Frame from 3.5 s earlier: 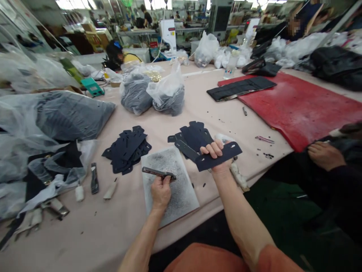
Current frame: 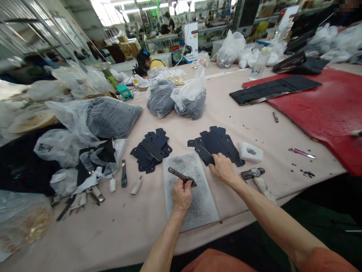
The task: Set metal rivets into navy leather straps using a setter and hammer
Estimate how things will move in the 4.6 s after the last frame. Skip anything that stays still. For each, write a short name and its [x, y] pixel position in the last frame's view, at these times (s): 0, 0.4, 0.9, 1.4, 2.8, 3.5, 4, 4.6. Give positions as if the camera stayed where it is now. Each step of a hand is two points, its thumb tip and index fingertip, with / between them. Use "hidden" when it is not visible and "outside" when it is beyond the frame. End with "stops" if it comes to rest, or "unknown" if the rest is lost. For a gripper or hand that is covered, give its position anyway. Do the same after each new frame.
metal punch tool: [182, 176] [183, 176] [182, 176] [183, 175] [182, 172] [190, 172] [194, 172] [197, 172]
navy leather strap: [205, 156] [208, 162] [208, 164] [214, 171] [206, 195] [205, 197] stops
left hand: [189, 180]/[190, 180] [189, 181]/[191, 181] [189, 181]/[191, 181] [189, 181]/[191, 181] [190, 178]/[191, 179] [198, 175]/[200, 173] stops
right hand: [211, 164]/[214, 160] [212, 162]/[213, 161] [205, 160]/[198, 149] [217, 154]/[213, 154] [209, 188]/[208, 182] [208, 188]/[206, 180] [209, 189]/[206, 179] [221, 186]/[218, 179]

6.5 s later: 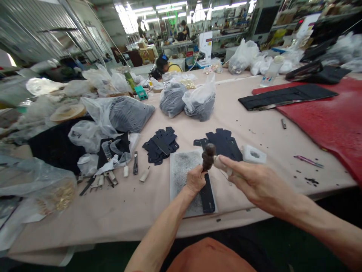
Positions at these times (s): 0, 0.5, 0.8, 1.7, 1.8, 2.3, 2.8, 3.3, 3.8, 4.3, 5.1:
metal punch tool: [204, 169] [205, 167] [205, 167] [197, 159] [193, 159] [189, 158] [190, 164] [197, 165] [198, 168] [201, 171] [204, 170]
hammer with wrapped handle: [222, 164] [233, 163] [250, 173] [259, 177] stops
navy leather strap: [207, 193] [207, 193] [207, 193] [207, 190] [207, 190] [208, 189] [202, 165] stops
left hand: [203, 172]/[206, 171] [203, 172]/[206, 172] [205, 172]/[206, 171] [201, 166]/[203, 168] [200, 166]/[201, 167] [197, 164]/[197, 166] [198, 171]/[199, 170] [202, 171]/[204, 170] [203, 174]/[206, 172] [204, 175]/[207, 173] [205, 176]/[208, 175]
right hand: [234, 171]/[221, 151] [242, 175]/[234, 158] [252, 180]/[252, 168] [205, 183]/[208, 172] [206, 182]/[208, 174] [208, 181]/[212, 182] [206, 159]/[205, 161] [211, 182]/[209, 178] [211, 182]/[209, 174] [211, 182]/[208, 173] [261, 182]/[266, 176]

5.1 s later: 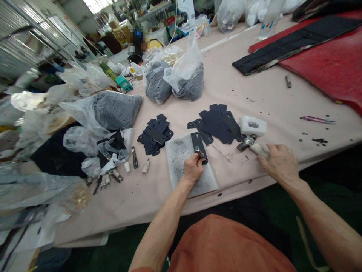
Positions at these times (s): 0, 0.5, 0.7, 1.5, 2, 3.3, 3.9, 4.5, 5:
metal punch tool: [199, 153] [203, 154] [204, 154] [203, 154] [203, 154] [185, 149] [179, 154] [181, 156] [182, 151]
hammer with wrapped handle: [259, 150] [251, 155] [246, 148] [227, 130] hidden [257, 156] stops
left hand: [201, 159]/[204, 157] [202, 160]/[205, 156] [202, 160]/[205, 156] [202, 159]/[204, 157] [202, 159]/[204, 157] [194, 154]/[196, 153] [188, 157]/[189, 156] [187, 159]/[187, 165] [200, 162]/[201, 160]
right hand: [259, 155]/[265, 147] [246, 162]/[249, 158] [241, 157]/[243, 151] [224, 153]/[218, 118] unknown

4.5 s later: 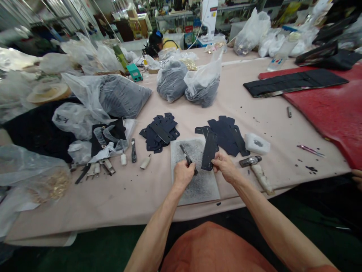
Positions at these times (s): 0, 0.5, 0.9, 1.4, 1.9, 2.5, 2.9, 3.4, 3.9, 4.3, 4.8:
metal punch tool: [188, 159] [192, 154] [192, 154] [192, 154] [192, 154] [192, 154] [192, 158] [204, 159] [204, 162] [208, 162] [208, 163]
navy leather strap: [210, 150] [212, 151] [216, 149] [218, 152] [209, 155] [206, 157] stops
left hand: [194, 162]/[192, 168] [210, 168]/[212, 166] [213, 167]/[217, 168] [213, 173]/[215, 178] [208, 171]/[211, 174] [196, 156]/[196, 157] [195, 162]/[191, 166] [207, 164]/[207, 162] [207, 166]/[209, 165] stops
right hand: [211, 161]/[214, 160] [214, 161]/[216, 161] [218, 161]/[220, 160] [217, 162]/[220, 164] [212, 163]/[214, 164] [213, 164]/[213, 165] [211, 163]/[212, 165] [212, 164]/[213, 164] [212, 164]/[213, 164] [212, 164]/[213, 164] [248, 166]/[250, 162]

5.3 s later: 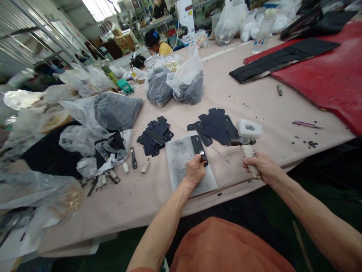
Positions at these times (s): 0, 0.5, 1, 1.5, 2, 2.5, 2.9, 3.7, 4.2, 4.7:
metal punch tool: [203, 156] [203, 158] [203, 161] [196, 157] [189, 151] [178, 153] [176, 155] [183, 148] [182, 147] [177, 152]
hammer with wrapped handle: [249, 156] [221, 145] [219, 155] [253, 153] stops
navy leather strap: [199, 150] [199, 150] [199, 150] [199, 150] [199, 149] [198, 151] [203, 148] [205, 150] [203, 144] [195, 135]
left hand: [202, 162]/[205, 158] [203, 162]/[205, 160] [202, 162]/[205, 160] [200, 160]/[203, 158] [196, 156]/[197, 155] [190, 155]/[190, 156] [189, 153]/[189, 155] [192, 152]/[192, 154] [192, 154]/[192, 155] [193, 156]/[194, 155]
right hand: [243, 157]/[247, 154] [225, 156]/[214, 133] [229, 161]/[215, 142] [250, 155]/[251, 155] [207, 162]/[204, 158] [203, 158]/[205, 156] [206, 157]/[210, 156] [210, 155]/[212, 156] [209, 150]/[211, 150] [197, 139]/[199, 138]

